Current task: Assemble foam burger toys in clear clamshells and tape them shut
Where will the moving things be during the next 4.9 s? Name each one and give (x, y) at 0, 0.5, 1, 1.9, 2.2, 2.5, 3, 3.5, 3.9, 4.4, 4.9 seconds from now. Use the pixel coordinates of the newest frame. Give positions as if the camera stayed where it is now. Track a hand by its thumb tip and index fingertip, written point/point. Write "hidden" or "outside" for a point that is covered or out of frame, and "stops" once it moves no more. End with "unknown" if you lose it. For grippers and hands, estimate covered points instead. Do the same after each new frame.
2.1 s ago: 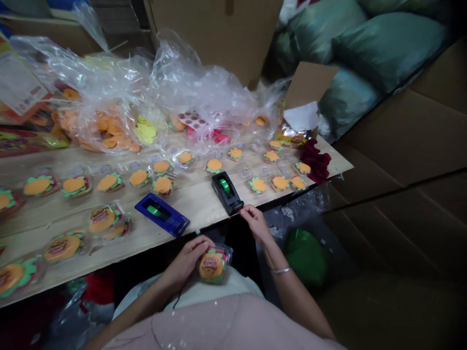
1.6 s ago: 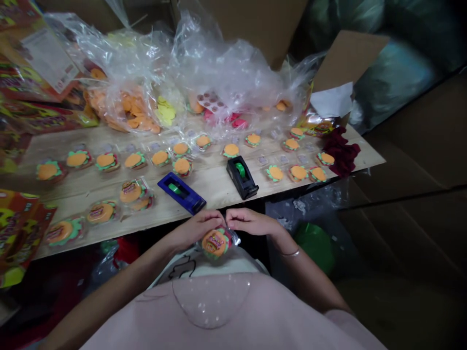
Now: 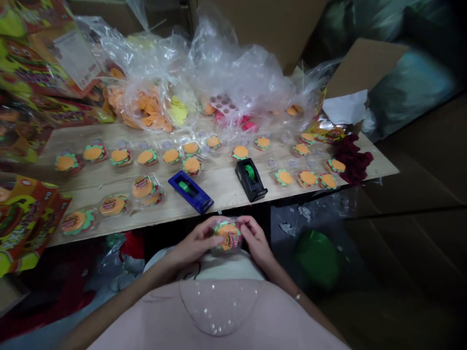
foam burger in clear clamshell: (228, 236) (229, 225) (230, 220) (228, 225) (226, 221) (226, 217) (210, 239) (163, 213) stops
blue tape dispenser: (190, 192) (190, 192) (190, 192) (190, 192) (190, 192) (190, 192) (190, 192) (191, 194) (202, 201) (194, 201) (205, 188)
left hand: (226, 241)/(229, 225) (225, 211)/(222, 213) (225, 209)/(222, 211) (221, 212)/(220, 213) (222, 210)/(220, 212) (223, 208)/(221, 211) (206, 219)/(205, 221) (178, 216)/(158, 204) (174, 217)/(162, 208) (215, 216)/(195, 188) (191, 175)/(190, 171)
right hand: (240, 224)/(237, 226) (235, 211)/(236, 215) (232, 208)/(233, 213) (238, 209)/(238, 216) (229, 209)/(231, 211) (225, 208)/(228, 209) (221, 219)/(221, 224) (202, 210)/(206, 192) (216, 215)/(222, 200) (216, 203)/(217, 204) (226, 205)/(224, 208)

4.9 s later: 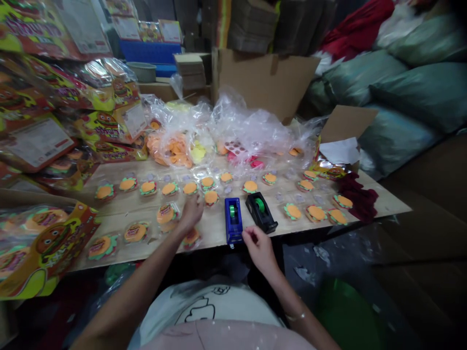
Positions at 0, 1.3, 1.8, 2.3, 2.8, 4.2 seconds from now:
foam burger in clear clamshell: (211, 197) (218, 234) (213, 238) (222, 247) (221, 250) (220, 287)
left hand: (210, 205)/(209, 201) (208, 237)/(211, 223) (207, 243)/(210, 226) (213, 248)/(218, 233) (210, 238)/(215, 235) (227, 264)/(221, 270)
right hand: (241, 235)/(239, 239) (228, 231)/(227, 231) (227, 247)/(222, 237) (242, 206)/(228, 211) (227, 247)/(229, 238) (231, 268)/(230, 267)

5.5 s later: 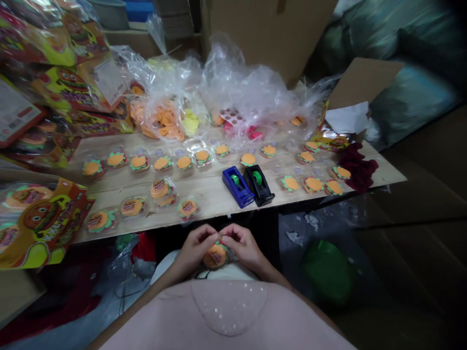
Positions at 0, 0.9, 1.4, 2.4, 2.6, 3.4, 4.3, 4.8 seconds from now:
foam burger in clear clamshell: (216, 255) (224, 228) (221, 223) (221, 232) (216, 231) (211, 233) (209, 248) (216, 245)
left hand: (220, 235)/(216, 238) (219, 212)/(213, 218) (222, 209)/(217, 212) (228, 217)/(223, 220) (224, 215)/(219, 218) (220, 215)/(215, 217) (222, 229)/(218, 233) (215, 235)/(218, 234)
right hand: (222, 238)/(222, 237) (235, 224)/(238, 218) (240, 195)/(242, 198) (235, 210)/(234, 215) (238, 213)/(238, 218) (231, 225)/(230, 230) (226, 245)/(231, 253) (229, 233)/(231, 237)

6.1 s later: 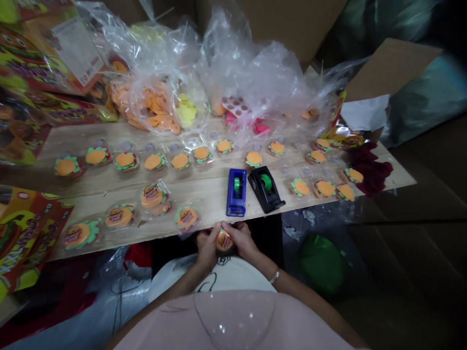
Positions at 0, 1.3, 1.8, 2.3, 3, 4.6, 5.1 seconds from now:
foam burger in clear clamshell: (224, 240) (179, 235) (143, 212) (107, 189) stops
blue tape dispenser: (236, 192) (236, 192) (236, 192) (236, 192) (241, 242) hidden hidden
left hand: (222, 224)/(218, 220) (146, 247)/(143, 233) unknown
right hand: (223, 223)/(224, 222) (194, 242)/(190, 238) (232, 222)/(234, 238) (206, 252)/(204, 230) (236, 281)/(241, 236) (190, 265)/(195, 259) (229, 224)/(235, 227)

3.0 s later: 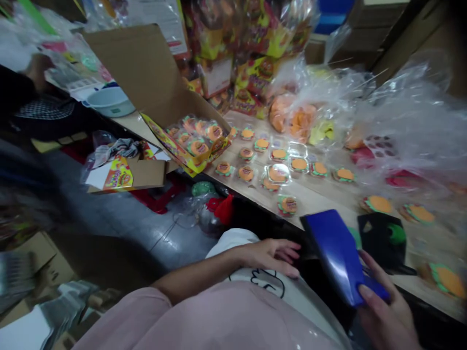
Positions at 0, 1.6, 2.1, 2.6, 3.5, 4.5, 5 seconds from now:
foam burger in clear clamshell: (447, 280) (447, 280) (447, 280) (447, 280) (418, 258) (338, 273) (328, 269)
black tape dispenser: (385, 243) (385, 243) (385, 243) (350, 213) (335, 206) stops
right hand: (344, 275)/(347, 250) (263, 237)/(264, 237) (334, 232)/(336, 240) (349, 229)/(373, 225) outside (392, 271)/(390, 256) unknown

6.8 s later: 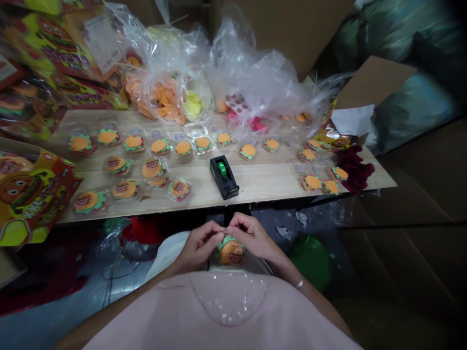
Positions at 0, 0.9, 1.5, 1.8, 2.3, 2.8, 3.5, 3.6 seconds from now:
foam burger in clear clamshell: (231, 252) (243, 244) (227, 238) (232, 243) (227, 233) (215, 219) (216, 223) (217, 226)
left hand: (225, 236)/(225, 239) (240, 229)/(242, 229) (241, 220)/(238, 224) (230, 232)/(234, 231) (224, 220)/(228, 219) (214, 205)/(217, 206) (222, 210)/(225, 212) (223, 211)/(226, 213)
right hand: (229, 229)/(233, 235) (252, 229)/(251, 234) (240, 226)/(242, 229) (245, 231)/(247, 235) (239, 217)/(238, 222) (235, 185)/(235, 189) (230, 211)/(233, 217) (226, 214)/(230, 219)

